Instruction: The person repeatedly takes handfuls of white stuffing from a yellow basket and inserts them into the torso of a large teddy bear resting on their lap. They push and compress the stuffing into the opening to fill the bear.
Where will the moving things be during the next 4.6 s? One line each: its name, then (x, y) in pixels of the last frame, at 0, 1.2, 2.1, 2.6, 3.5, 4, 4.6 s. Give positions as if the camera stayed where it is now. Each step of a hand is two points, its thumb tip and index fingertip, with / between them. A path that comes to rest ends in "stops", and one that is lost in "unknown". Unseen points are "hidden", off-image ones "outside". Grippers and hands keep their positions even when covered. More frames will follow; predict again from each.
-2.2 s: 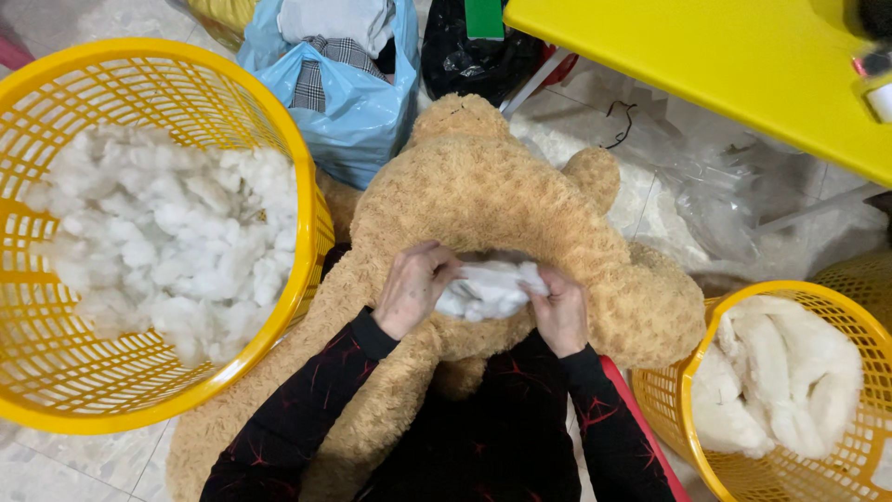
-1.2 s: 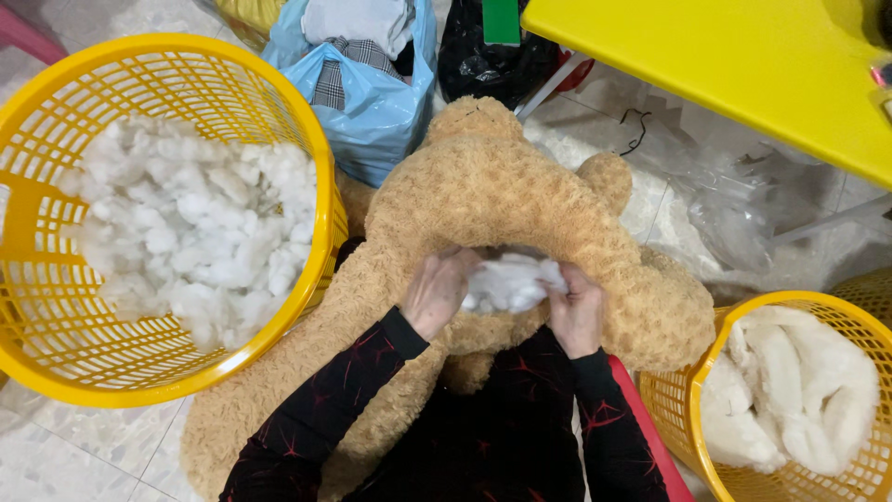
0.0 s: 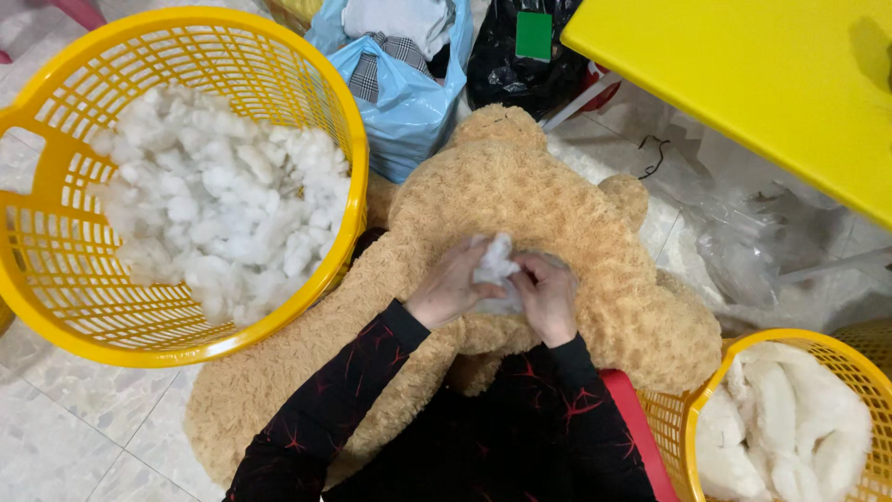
left hand: (502, 290)/(501, 247) (477, 269)/(489, 259) (473, 253)/(473, 241) (492, 282)/(491, 256) (475, 269)/(474, 253) (475, 269)/(477, 264) (487, 269)/(488, 249)
right hand: (512, 273)/(511, 259) (543, 269)/(533, 254) (559, 283)/(546, 272) (507, 283)/(509, 275) (542, 284)/(542, 254) (511, 275)/(512, 270) (527, 284)/(535, 253)

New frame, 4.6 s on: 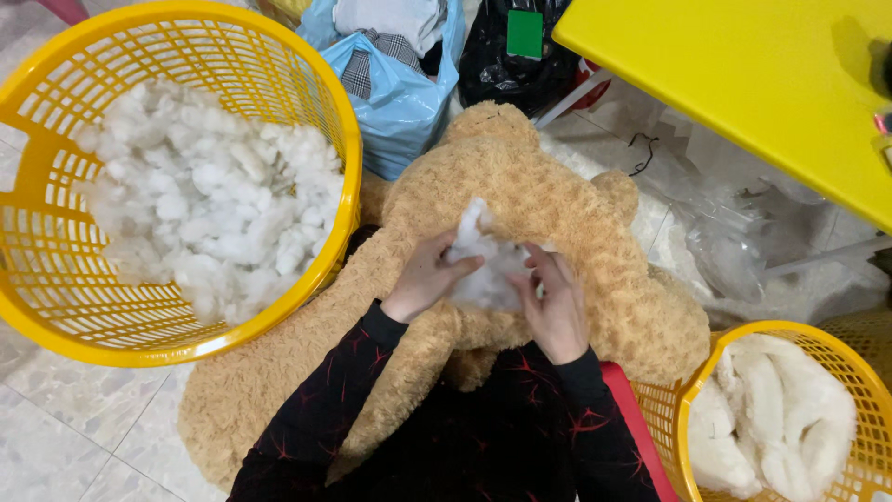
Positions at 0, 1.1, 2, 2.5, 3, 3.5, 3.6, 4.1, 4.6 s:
handful of white stuffing: (486, 265) (486, 271) (501, 282) (505, 275) (509, 273) (509, 285) (509, 280) (513, 268) (517, 276)
left hand: (479, 265)/(480, 246) (462, 257)/(461, 249) (481, 290)/(491, 281) (469, 263)/(468, 257) (474, 258)/(469, 261) (479, 285)/(497, 275) (470, 282)/(490, 278) (482, 283)/(492, 240) (483, 271)/(482, 262)
right hand: (519, 279)/(526, 249) (539, 273)/(535, 266) (523, 277)/(526, 261) (533, 290)/(537, 285) (539, 274)/(547, 279) (530, 289)/(523, 268) (537, 284)/(536, 268) (508, 291)/(523, 267) (566, 293)/(560, 283)

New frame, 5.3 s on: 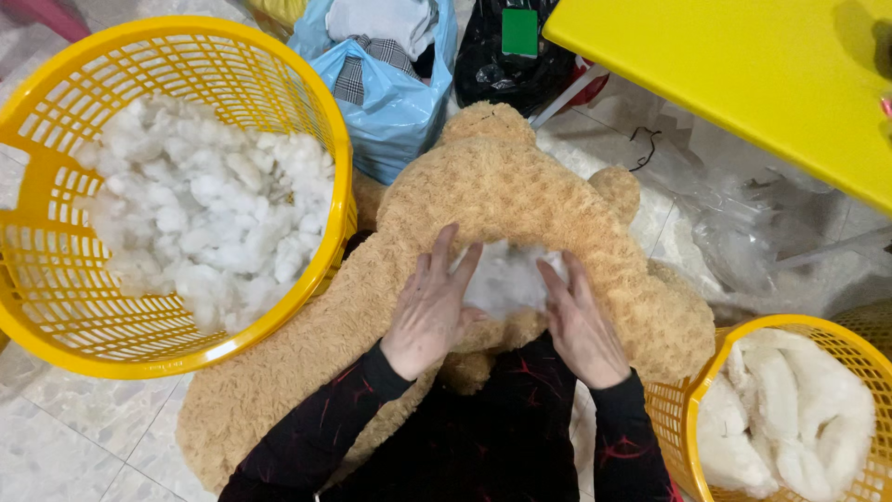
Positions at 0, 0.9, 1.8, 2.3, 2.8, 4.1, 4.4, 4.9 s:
large tan teddy bear: (471, 237) (437, 271) (432, 262) (465, 240) stops
handful of white stuffing: hidden hidden (232, 206) (490, 254) (516, 269) (513, 276) (515, 277) (508, 282)
left hand: (474, 318)/(467, 249) (287, 275)/(275, 225) (234, 223)/(231, 209) (486, 310)/(482, 201) (505, 289)/(504, 252) (470, 242)/(475, 238) (494, 265)/(512, 256) (481, 283)/(507, 227)
right hand: (552, 314)/(546, 265) (486, 306)/(474, 251) (442, 307)/(436, 258) (492, 293)/(515, 249) (517, 299)/(530, 271) (574, 279)/(570, 265) (542, 289)/(537, 270) (535, 288)/(519, 268)

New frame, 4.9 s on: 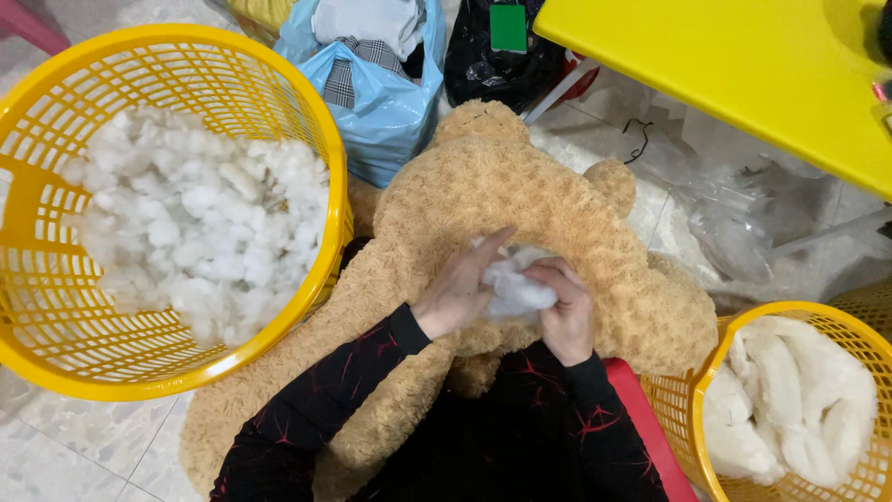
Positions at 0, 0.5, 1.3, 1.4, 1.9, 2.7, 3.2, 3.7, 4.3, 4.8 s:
large tan teddy bear: (470, 237) (470, 237) (472, 239) (471, 243) (465, 241) (468, 241) (456, 259) (467, 257) stops
handful of white stuffing: (516, 284) (526, 282) (511, 271) (519, 278) (498, 266) (502, 263) hidden hidden hidden hidden
handful of white stuffing: hidden hidden hidden hidden hidden hidden hidden hidden (244, 229) (445, 258)
left hand: (489, 286)/(513, 229) (479, 310)/(494, 233) (511, 317)/(486, 250) (491, 312)/(492, 250) (495, 305)/(487, 253) (496, 308)/(483, 253) (414, 271)/(414, 247) (299, 258)/(302, 227) (224, 217)/(228, 211) (427, 231)/(444, 221)
right hand: (542, 290)/(526, 270) (569, 303)/(585, 257) (536, 289)/(526, 260) (537, 302)/(542, 261) (506, 265)/(511, 257) (509, 264)/(525, 257) (503, 295)/(501, 271) (331, 304)/(326, 281) (341, 294)/(331, 273) (497, 236)/(443, 226)

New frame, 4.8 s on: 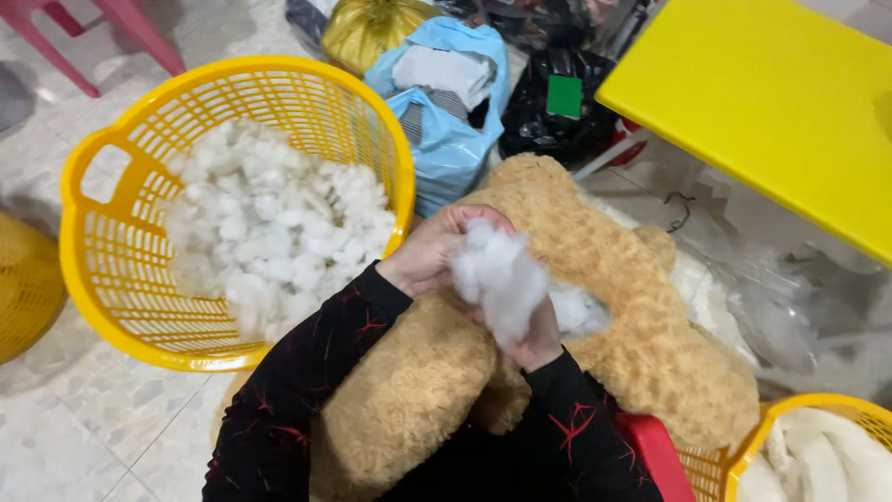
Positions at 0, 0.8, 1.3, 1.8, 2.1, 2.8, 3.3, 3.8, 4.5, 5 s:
handful of white stuffing: (498, 276) (573, 295) (561, 284) (574, 298) (567, 277) (569, 291) (557, 294) (566, 294) (539, 285) (538, 295)
left hand: (492, 244)/(508, 238) (552, 305)/(577, 257) (497, 263)/(512, 248) (549, 299)/(564, 285) (503, 266)/(522, 253) (584, 326)/(579, 271) (527, 287)/(542, 276) (516, 340)/(557, 275) (529, 319)/(511, 291) (531, 327)/(535, 293)
right hand: (545, 264)/(493, 250) (563, 309)/(564, 288) (601, 291)/(602, 282) (582, 299)/(584, 291) (616, 287)/(620, 277) (571, 307)/(574, 270) (583, 292)/(578, 288) (597, 315)/(603, 272) (540, 318)/(564, 291) (544, 320)/(556, 289)

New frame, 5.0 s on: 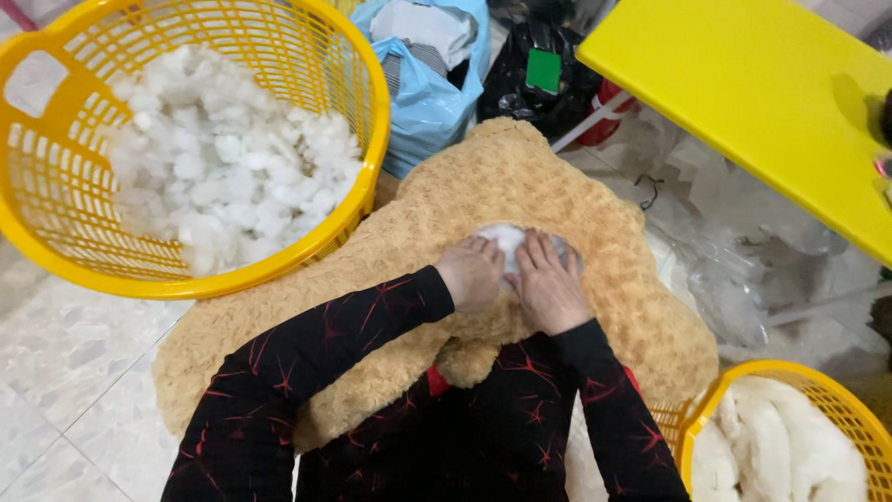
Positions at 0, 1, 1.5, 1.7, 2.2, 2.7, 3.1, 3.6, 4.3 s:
handful of white stuffing: hidden hidden (289, 170) (245, 138) (495, 219) (524, 235) (523, 242) (534, 238) (533, 239)
left hand: (498, 278)/(505, 246) (300, 204)/(300, 179) (277, 172)/(277, 150) (228, 146)/(224, 145) (461, 207)/(459, 194) (514, 251)/(531, 185) (523, 246)/(522, 235) (500, 228)/(499, 216) (507, 235)/(501, 213)
right hand: (511, 273)/(525, 243) (313, 222)/(316, 218) (315, 221)/(317, 218) (312, 219)/(316, 211) (587, 173)/(551, 152) (529, 270)/(532, 234) (546, 243)/(551, 241) (614, 232)/(614, 232) (623, 228)/(627, 221)

